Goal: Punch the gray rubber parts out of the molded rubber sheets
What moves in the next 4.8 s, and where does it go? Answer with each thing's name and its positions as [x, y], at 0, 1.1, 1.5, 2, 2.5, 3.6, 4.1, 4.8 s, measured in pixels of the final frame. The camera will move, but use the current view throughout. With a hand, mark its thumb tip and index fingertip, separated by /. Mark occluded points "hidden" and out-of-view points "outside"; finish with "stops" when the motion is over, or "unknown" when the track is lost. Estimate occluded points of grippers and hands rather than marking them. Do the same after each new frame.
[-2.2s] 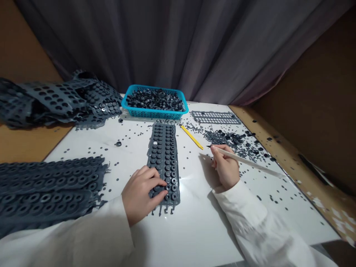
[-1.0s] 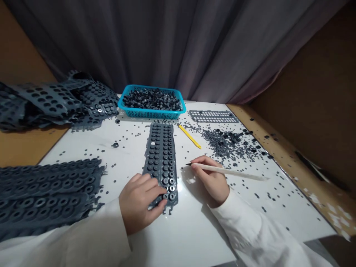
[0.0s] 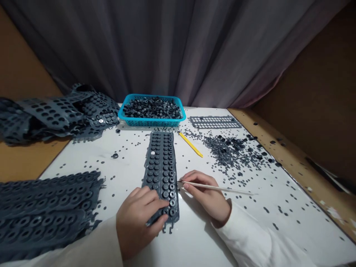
long white pointed tool: [216, 188] [205, 164] [204, 165] [204, 171] [204, 170] [209, 163] [202, 154] [201, 155]
left hand: [164, 212]/[170, 209] [170, 163]/[171, 161] [170, 162]/[172, 163] [170, 161]/[171, 163] [171, 161]/[170, 163] [167, 157]/[169, 155] [169, 153]/[170, 151] [169, 152]/[170, 153]
right hand: [184, 185]/[185, 186] [179, 164]/[178, 164] [178, 164]/[177, 164] [179, 167]/[177, 167] [178, 166]/[177, 166] [183, 155]/[182, 156] [178, 153]/[178, 154] [177, 154]/[176, 156]

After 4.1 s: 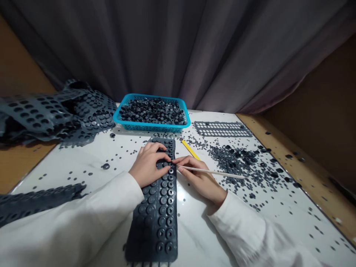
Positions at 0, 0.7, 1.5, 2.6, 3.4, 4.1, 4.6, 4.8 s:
long white pointed tool: [209, 171] [207, 173] [209, 173] [208, 174] [206, 177] outside outside outside
left hand: [168, 165]/[170, 162] [169, 164]/[170, 165] [170, 164]/[170, 165] [169, 165]/[169, 164] [169, 165]/[169, 166] outside outside/[162, 260] outside/[162, 259]
right hand: [180, 167]/[179, 169] [178, 169]/[177, 170] [179, 169]/[179, 170] [179, 170]/[178, 171] [179, 171]/[177, 173] [173, 251]/[165, 251] [171, 250]/[164, 248] [170, 239]/[163, 243]

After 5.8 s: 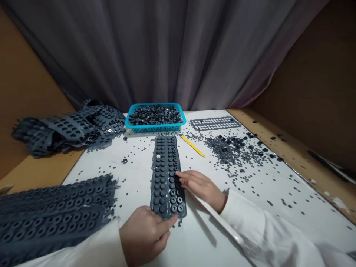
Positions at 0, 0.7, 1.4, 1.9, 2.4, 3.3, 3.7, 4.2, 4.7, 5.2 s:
long white pointed tool: [210, 211] [209, 212] [207, 196] [204, 206] [200, 188] [204, 187] [200, 192] [201, 191] [208, 175] [202, 180]
right hand: [184, 187]/[180, 187] [180, 193]/[175, 192] [180, 189]/[178, 187] [179, 183]/[174, 182] [177, 182]/[176, 181] [179, 181]/[177, 180] [177, 180]/[175, 180] [177, 181]/[175, 179] [187, 166]/[184, 166] [179, 175]/[176, 173]

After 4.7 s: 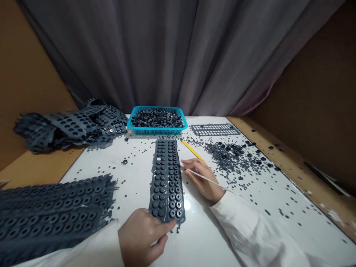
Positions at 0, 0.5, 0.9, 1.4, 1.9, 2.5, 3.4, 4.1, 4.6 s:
long white pointed tool: [208, 180] [202, 185] [198, 189] [197, 179] [197, 180] [197, 182] [191, 177] [194, 166] [194, 168]
left hand: [161, 235]/[176, 226] [162, 232]/[176, 224] [162, 233]/[176, 225] [162, 233]/[176, 225] [161, 232]/[175, 225] [161, 231]/[175, 223] [168, 231]/[175, 223] [170, 233]/[175, 224] [166, 230]/[175, 223]
right hand: [187, 170]/[185, 170] [179, 179]/[176, 177] [176, 175]/[174, 175] [176, 173]/[175, 173] [178, 166]/[177, 168] [176, 171]/[173, 171] [174, 167]/[173, 167] [176, 162]/[175, 162] [175, 163]/[173, 163]

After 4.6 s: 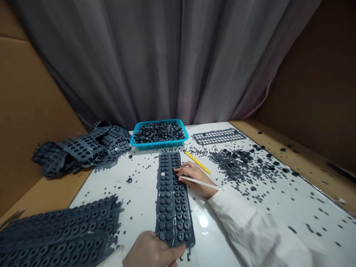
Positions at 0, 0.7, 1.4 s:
long white pointed tool: [199, 182] [199, 173] [195, 172]
right hand: [179, 178]/[178, 178] [182, 170]/[181, 171] [180, 162]/[178, 160]

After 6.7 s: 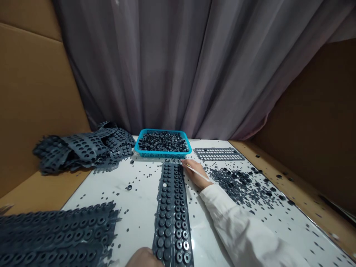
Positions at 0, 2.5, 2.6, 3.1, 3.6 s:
long white pointed tool: [199, 174] [226, 178] [224, 184] [217, 184] [215, 167]
right hand: [183, 166]/[181, 166] [204, 175]/[204, 178] [202, 181]/[201, 184] [196, 180]/[194, 182] [199, 162]/[196, 164]

